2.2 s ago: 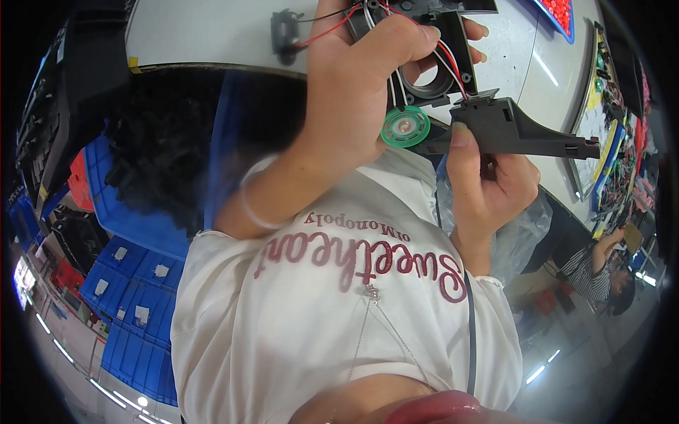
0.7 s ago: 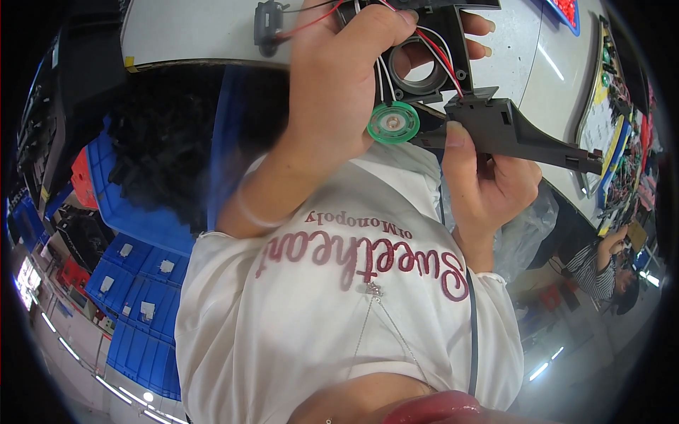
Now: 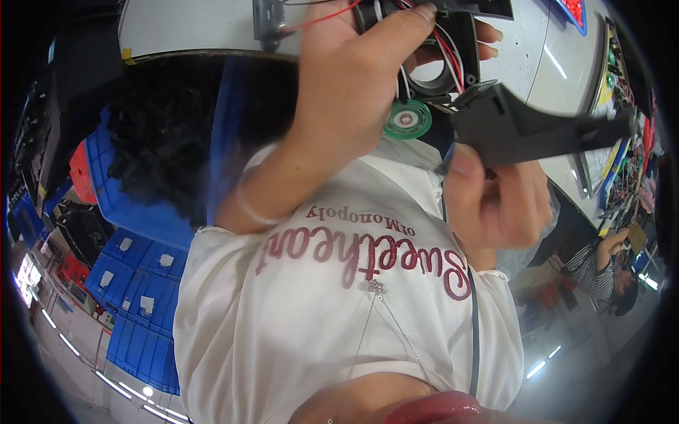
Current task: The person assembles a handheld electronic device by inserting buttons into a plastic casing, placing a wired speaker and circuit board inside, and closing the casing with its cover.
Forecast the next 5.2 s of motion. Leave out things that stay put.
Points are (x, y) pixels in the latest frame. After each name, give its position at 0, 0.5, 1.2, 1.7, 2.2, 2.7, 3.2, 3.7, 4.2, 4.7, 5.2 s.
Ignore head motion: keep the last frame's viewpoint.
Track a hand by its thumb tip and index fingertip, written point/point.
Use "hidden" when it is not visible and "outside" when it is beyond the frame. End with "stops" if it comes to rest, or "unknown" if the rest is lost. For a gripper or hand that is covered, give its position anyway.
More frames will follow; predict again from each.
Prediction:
dark grey plastic casing half: (437, 45) (442, 48) (438, 50) (435, 39) (433, 34) (454, 52) (460, 57) (461, 59) (435, 46) (445, 34) (452, 39)
long tapered grey plastic part: (525, 129) (546, 125) (516, 130) (503, 151) (493, 148) (512, 181) (504, 183) (503, 182) (489, 175) (514, 144) (520, 119)
round green wired speaker: (406, 120) (411, 124) (409, 119) (410, 118) (408, 119) (421, 138) (424, 142) (426, 144) (412, 137) (429, 114) (437, 85)
small black wired motor module: (269, 21) (268, 28) (261, 27) (255, 28) (265, 25) (258, 37) (260, 38) (261, 41) (271, 29) (287, 25) (290, 17)
left hand: outside outside (424, 4)/outside outside outside (436, 5)/outside (447, 11)/outside (449, 11)/outside (436, 5)/outside outside outside
right hand: (447, 131)/(466, 134) (479, 126)/(487, 134) (458, 131)/(469, 121) (428, 117)/(445, 109) (423, 126)/(429, 112) (439, 126)/(455, 112) (443, 134)/(463, 132) (448, 136)/(466, 134) (434, 130)/(449, 128) (448, 107)/(459, 90) (444, 100)/(455, 100)

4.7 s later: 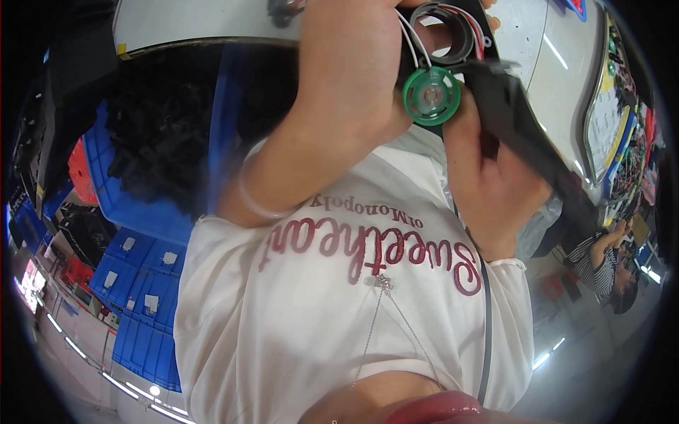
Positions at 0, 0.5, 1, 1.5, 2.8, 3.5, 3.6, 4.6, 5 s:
dark grey plastic casing half: (446, 16) (453, 20) (458, 33) (465, 45) (435, 28) (454, 35) (450, 35) (458, 34) (449, 22)
long tapered grey plastic part: (520, 127) (525, 101) (504, 158) (519, 185) hidden (486, 149) (481, 148) (469, 152) (471, 150)
round green wired speaker: (432, 96) (439, 66) (430, 115) (449, 136) (439, 109) (514, 72) (510, 70) (507, 64) (475, 59)
small black wired motor module: (283, 10) (286, 0) outside outside outside (333, 0) (325, 2) (280, 13) (274, 17)
right hand: (451, 90)/(462, 73) (447, 82)/(458, 82) (538, 107)/(529, 78) (470, 146)/(517, 116) (445, 79)/(456, 62) (493, 57)/(505, 34) (487, 54)/(500, 30) (513, 63)/(505, 31) (491, 77)/(486, 38)

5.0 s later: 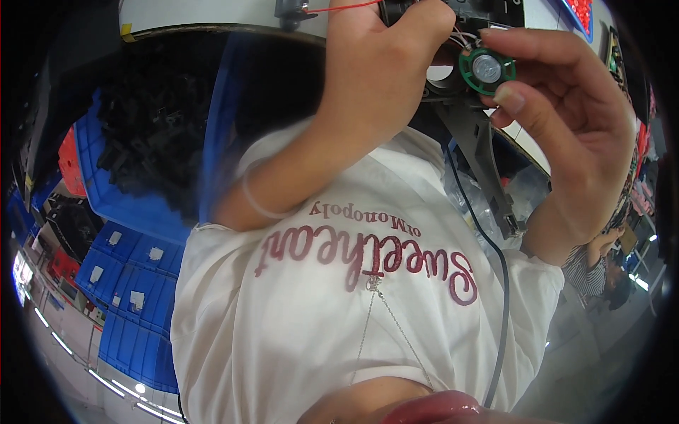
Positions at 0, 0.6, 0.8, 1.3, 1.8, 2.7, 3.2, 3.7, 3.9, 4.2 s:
dark grey plastic casing half: (467, 32) (462, 46) (477, 73) (444, 53) (465, 32) (453, 30) (453, 34) (439, 39) (447, 34) (445, 36)
long tapered grey plastic part: (480, 157) (485, 171) (494, 189) (483, 168) (481, 163) (517, 141) (517, 148) (509, 150) (515, 146) (515, 144)
round green wired speaker: (487, 69) (442, 106) (449, 124) (445, 83) (452, 67) (462, 63) (467, 68) (455, 72) (462, 65) (462, 66)
small black wired motor module: (292, 10) (295, 13) (329, 7) (298, 13) outside outside (313, 15) (312, 24) stops
left hand: (450, 5)/outside (465, 5)/outside (466, 11)/outside outside (468, 39)/outside (438, 56)/outside (430, 57)/outside (404, 50)/outside (408, 43)/outside (401, 44)/outside
right hand: (501, 88)/(499, 50) (535, 103)/(542, 80) (563, 97)/(570, 78) (576, 115)/(582, 99) (523, 118)/(496, 67) (526, 133)/(501, 76) (524, 118)/(481, 66) (522, 130)/(479, 66) (533, 137)/(495, 76) (521, 130)/(501, 76)

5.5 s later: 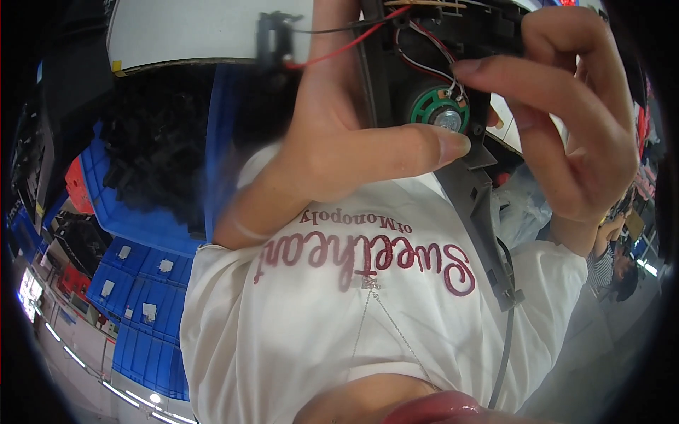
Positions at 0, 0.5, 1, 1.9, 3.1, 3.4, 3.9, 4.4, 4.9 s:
dark grey plastic casing half: (426, 69) (441, 73) (400, 38) (419, 82) (417, 77) (425, 64) (457, 90) (437, 77) (452, 85)
long tapered grey plastic part: (477, 217) (464, 203) (446, 176) (455, 207) (460, 209) (445, 209) (467, 215) (459, 209) (464, 213)
round green wired speaker: (442, 114) (448, 117) (411, 77) (427, 124) (442, 118) (430, 103) (463, 118) (450, 110) (461, 116)
small black wired motor module: (274, 42) (334, 32) outside (496, 28) (500, 51) (489, 43) (513, 74) (501, 66) (507, 71)
left hand: (412, 154)/outside (458, 147)/(468, 7) (396, 107)/outside (436, 145)/outside (433, 128)/outside (397, 129)/outside (426, 137)/(478, 35) (416, 129)/(459, 34) (414, 132)/(464, 39)
right hand: (531, 125)/(503, 86) outside (212, 30)/outside (401, 12)/outside (455, 51)/outside (568, 83)/(563, 6) (512, 119)/(499, 81) (455, 121)/(441, 78) (517, 148)/(497, 82)

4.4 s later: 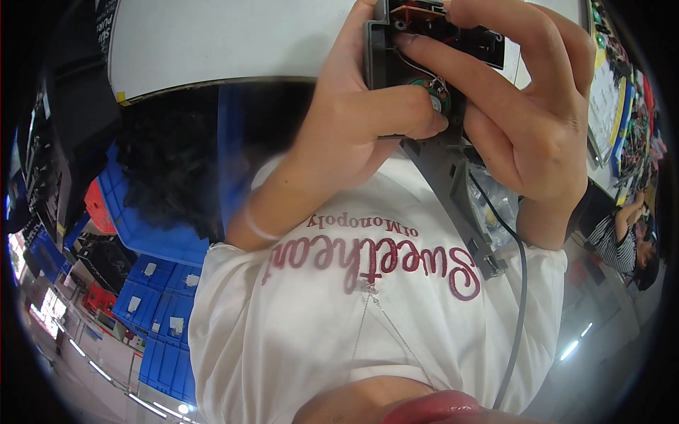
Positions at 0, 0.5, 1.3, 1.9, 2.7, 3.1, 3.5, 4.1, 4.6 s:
dark grey plastic casing half: (416, 66) (434, 72) (403, 63) (427, 60) (448, 82) (470, 98) (464, 108) (475, 99) (465, 97)
long tapered grey plastic part: (454, 199) (461, 203) (458, 194) (446, 197) (460, 213) (470, 212) (464, 228) (479, 217) (467, 217)
round green wired speaker: (434, 98) (448, 103) (436, 100) (426, 97) (443, 124) (462, 133) (457, 143) (467, 136) (456, 132)
small black wired motor module: (480, 45) (488, 49) (483, 40) (478, 32) (499, 67) (514, 85) (513, 99) (521, 88) (509, 89)
left hand: (400, 121)/(435, 20) (401, 125)/(442, 24) (386, 125)/(433, 32) (408, 120)/(472, 21) (408, 159)/outside (428, 156)/(449, 6) (402, 163)/(442, 9) (406, 160)/(481, 23) (428, 152)/(465, 7)
right hand: (445, 110)/(422, 67) (514, 131)/(480, 63) (490, 144)/(445, 61) (488, 179)/(478, 181) (453, 143)/(461, 138) (543, 183)/(544, 171) (510, 181)/(517, 153) (523, 198)/(534, 187) (443, 136)/(454, 132)

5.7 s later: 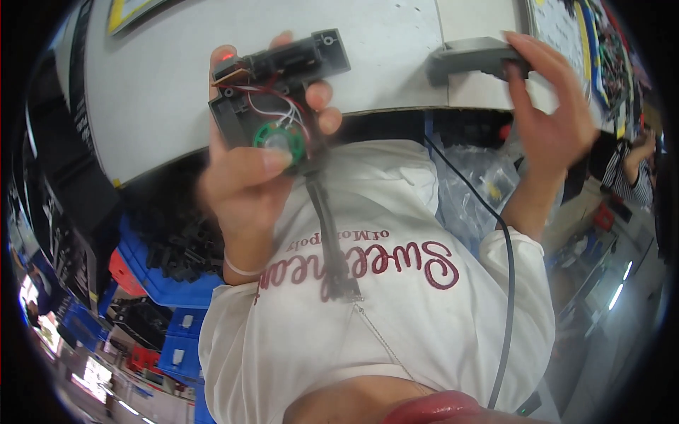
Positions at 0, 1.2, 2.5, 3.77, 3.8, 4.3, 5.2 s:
dark grey plastic casing half: (271, 104) (258, 107) (302, 101) (307, 101) (306, 100) (309, 101) (278, 163)
long tapered grey plastic part: (326, 231) (343, 203) (394, 230) (399, 240) (399, 239) (398, 238) (365, 270)
round green wired speaker: (278, 143) (279, 136) (332, 129) (336, 126) (336, 125) (337, 127) hidden
small black wired motor module: (295, 57) (270, 61) hidden hidden hidden hidden hidden
dark grey plastic casing cover: (477, 59) outside (326, 116) (358, 114) (353, 115) (341, 117) (314, 126)
left hand: (258, 175)/(217, 43) (258, 167)/(219, 48) (332, 165)/(292, 4) (341, 152)/(294, 8) (341, 151)/(293, 8) (342, 152)/(296, 8) (196, 101)/(282, 24)
right hand: (513, 64)/(523, 35) (427, 40)/outside (376, 182)/(267, 80) (401, 191)/(291, 56) (402, 197)/(287, 63) (391, 190)/(277, 82) (401, 135)/(270, 118)

